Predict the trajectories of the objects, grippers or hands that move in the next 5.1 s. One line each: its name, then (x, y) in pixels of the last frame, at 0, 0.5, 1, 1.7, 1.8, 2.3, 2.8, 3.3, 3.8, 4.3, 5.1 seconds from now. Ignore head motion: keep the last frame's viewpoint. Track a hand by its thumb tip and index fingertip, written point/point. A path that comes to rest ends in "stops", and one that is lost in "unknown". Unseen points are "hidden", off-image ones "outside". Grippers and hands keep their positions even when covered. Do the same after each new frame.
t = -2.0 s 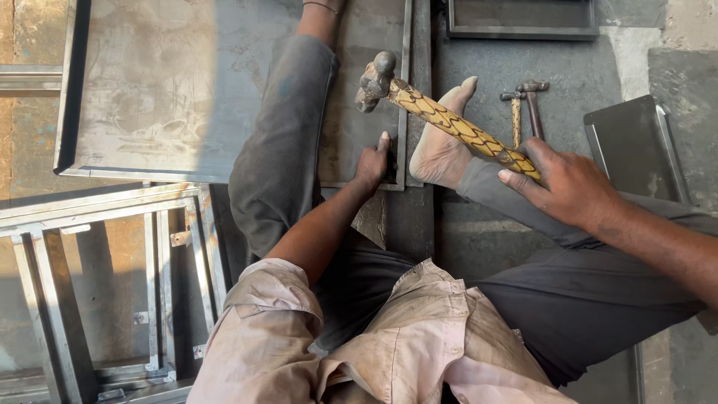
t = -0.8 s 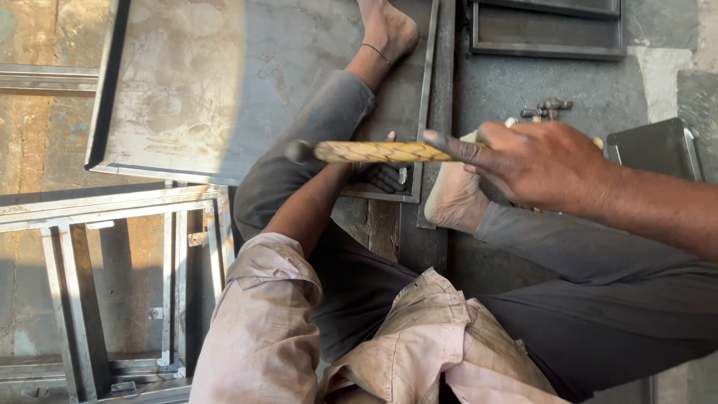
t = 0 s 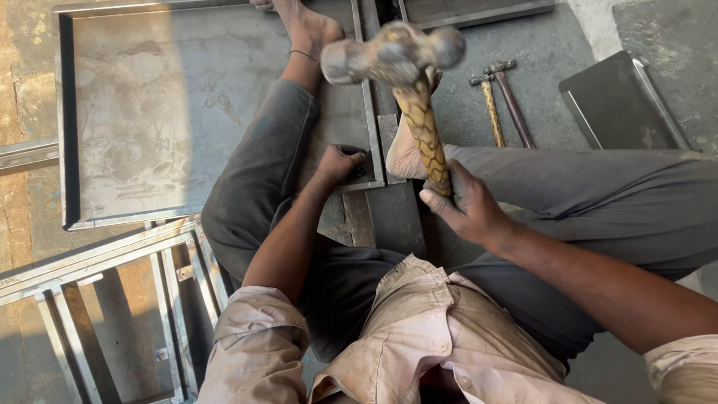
large ball-peen hammer with yellow patterned handle: (418, 116) (415, 153) (349, 215) (340, 217) (330, 221) (289, 212) (335, 201) (333, 147) (335, 121) (420, 112) (393, 52)
small flared steel chisel: (358, 164) (421, 133) stops
left hand: (364, 153)/(364, 153) (377, 173)/(400, 173) (365, 225)/(364, 226) (353, 224)/(340, 215) (339, 229)/(338, 224) (300, 208)/(298, 209) (352, 214)/(348, 210) (342, 161)/(334, 159) (349, 133)/(347, 136) (362, 140)/(346, 116) (346, 135)/(331, 113)
right hand: (423, 194)/(430, 181) (415, 188)/(424, 185) (365, 184)/(380, 152) (387, 162)/(389, 154) (392, 157)/(391, 147) (394, 168)/(383, 145) (393, 172)/(383, 151) (366, 176)/(374, 152) (372, 185)/(381, 157) (405, 125)/(417, 107) (389, 62)/(402, 58)

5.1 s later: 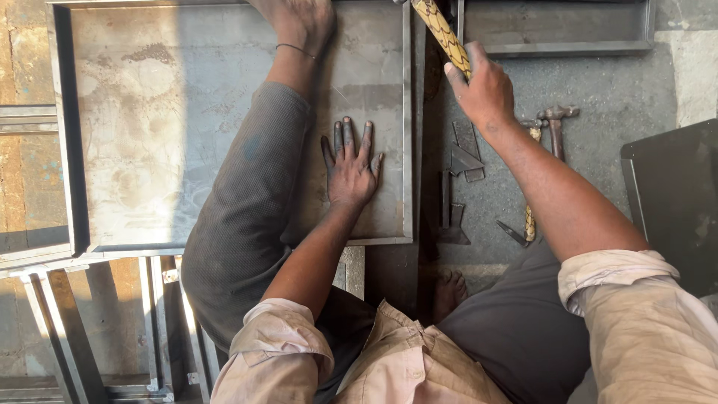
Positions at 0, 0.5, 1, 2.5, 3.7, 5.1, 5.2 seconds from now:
large ball-peen hammer with yellow patterned handle: (457, 54) (457, 96) (461, 132) (476, 189) (505, 152) outside outside
large rectangular sheet-metal tray: (236, 121) (236, 121) (236, 121) (236, 121) (295, 121) (288, 84) (283, 73)
left hand: (380, 152)/(367, 121) (382, 141)/(368, 110) (382, 142)/(367, 111) (383, 129)/(371, 100) (419, 216)/(402, 203) (409, 220)/(393, 210) (411, 219)/(395, 208)
right hand: (449, 66)/(466, 62) (458, 107)/(475, 97) (463, 145)/(476, 133) (477, 209)/(491, 210) (500, 158)/(499, 168) outside outside

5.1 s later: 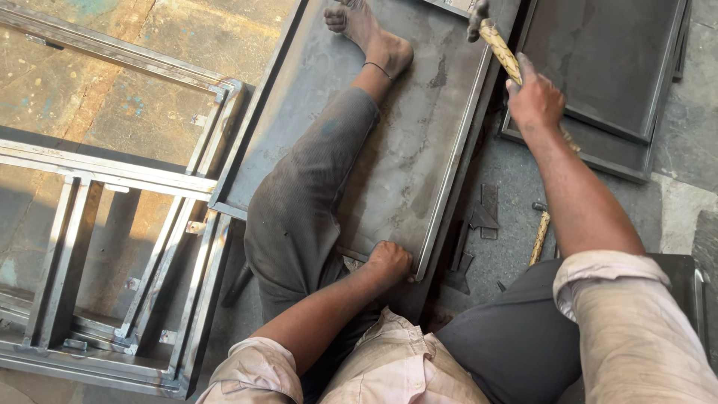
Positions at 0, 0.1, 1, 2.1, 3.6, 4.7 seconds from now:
large ball-peen hammer with yellow patterned handle: (512, 68) (529, 82) hidden hidden (495, 173) (495, 173)
large rectangular sheet-metal tray: (359, 123) (359, 113) (342, 169) (350, 172) (311, 119) (315, 119)
left hand: (410, 276)/(398, 263) (412, 276)/(400, 262) (388, 293)/(366, 281) (400, 301)/(384, 282) (414, 206)/(410, 194) (419, 194)/(421, 170)
right hand: (511, 81)/(525, 52) (519, 107)/(542, 93) (536, 155)/(542, 151) (511, 178)/(535, 166) (469, 219)/(476, 228) (498, 211)/(493, 216)

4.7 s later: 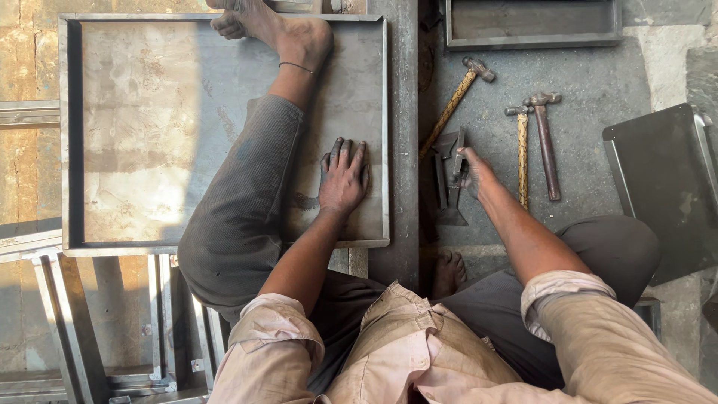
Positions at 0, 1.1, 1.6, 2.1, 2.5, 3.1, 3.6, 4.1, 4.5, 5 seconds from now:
large ball-peen hammer with yellow patterned handle: (451, 107) (451, 107) (451, 107) (463, 99) (463, 99) (660, 169) (540, 271) (527, 184) (523, 29) outside
small flared steel chisel: (445, 146) (446, 142) (450, 83) (360, 134) (360, 134) (383, 139) (385, 138) (387, 100) (391, 37) (389, 45)
flat rectangular steel strip: (459, 155) (407, 139) stops
left hand: (366, 167)/(361, 141) (367, 165)/(363, 140) (373, 164)/(356, 130) (378, 166)/(344, 130) (351, 146)/(326, 129) (379, 136)/(368, 123) (389, 139)/(389, 113) (401, 113)/(393, 104) (407, 48)/(398, 45) (407, 40)/(397, 35)
right hand: (460, 149)/(459, 154) (440, 156)/(450, 154) (452, 103)/(457, 91) (438, 131)/(444, 114) (444, 126)/(445, 110) (603, 205)/(590, 214) (442, 263)/(445, 255) (448, 233)/(450, 230) (500, 169)/(529, 115) (472, 80)/(483, 12)

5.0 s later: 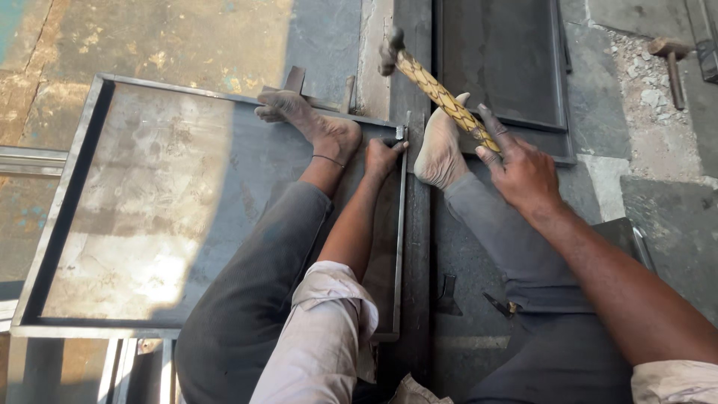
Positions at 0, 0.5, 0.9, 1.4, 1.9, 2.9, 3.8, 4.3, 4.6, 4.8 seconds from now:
large ball-peen hammer with yellow patterned handle: (445, 101) (452, 95) (454, 117) (446, 126) (431, 155) (424, 156) (446, 205) (438, 216) (433, 194) (442, 186)
small flared steel chisel: (398, 136) (402, 127) (399, 122) (400, 136) (396, 166) (393, 186) (387, 213) (384, 219) (377, 215) (373, 212)
left hand: (411, 135)/(402, 131) (415, 127)/(406, 122) (404, 137)/(398, 135) (404, 153)/(395, 151) (409, 169)/(402, 169) (408, 190)/(404, 191) (403, 219)/(399, 222) (403, 228)/(399, 226) (385, 196)/(382, 211) (378, 182)/(378, 205)
right hand: (482, 151)/(489, 105) (506, 145)/(505, 94) (484, 170)/(481, 128) (503, 169)/(482, 132) (500, 181)/(474, 148) (499, 187)/(475, 149) (504, 234)/(470, 200) (511, 235)/(471, 218) (518, 241)/(499, 205) (526, 249)/(515, 204)

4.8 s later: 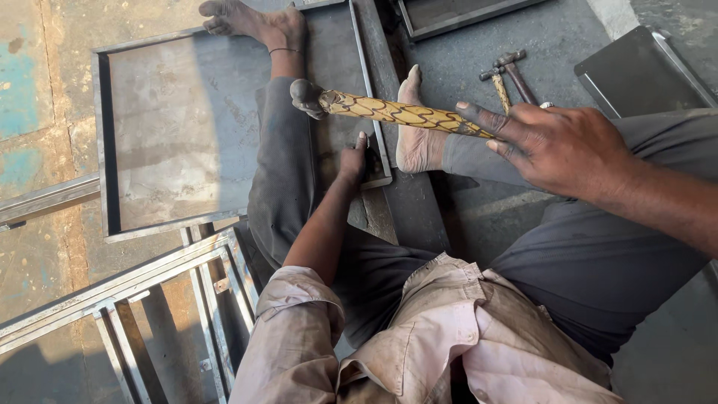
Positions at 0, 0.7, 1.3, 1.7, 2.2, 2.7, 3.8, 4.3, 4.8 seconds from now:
large ball-peen hammer with yellow patterned handle: (402, 113) (371, 172) (389, 168) (378, 97) (412, 152) (358, 203) (326, 210) (325, 182) (339, 128)
small flared steel chisel: (371, 158) hidden hidden (375, 157) (483, 135) stops
left hand: (363, 127)/(371, 150) (358, 135)/(376, 156) (353, 132)/(382, 161) (381, 156)/(383, 155) (363, 152)/(382, 142) (370, 207)/(369, 207) (334, 199)/(319, 195) (335, 166)/(314, 169) (349, 126)/(325, 130)
right hand: (497, 155)/(467, 111) (458, 181)/(420, 154) (459, 170)/(409, 146) (457, 157)/(462, 125) (412, 184)/(426, 181) (410, 137)/(415, 124) (393, 154)/(400, 141) (382, 169)/(391, 131) (381, 169)/(387, 138)

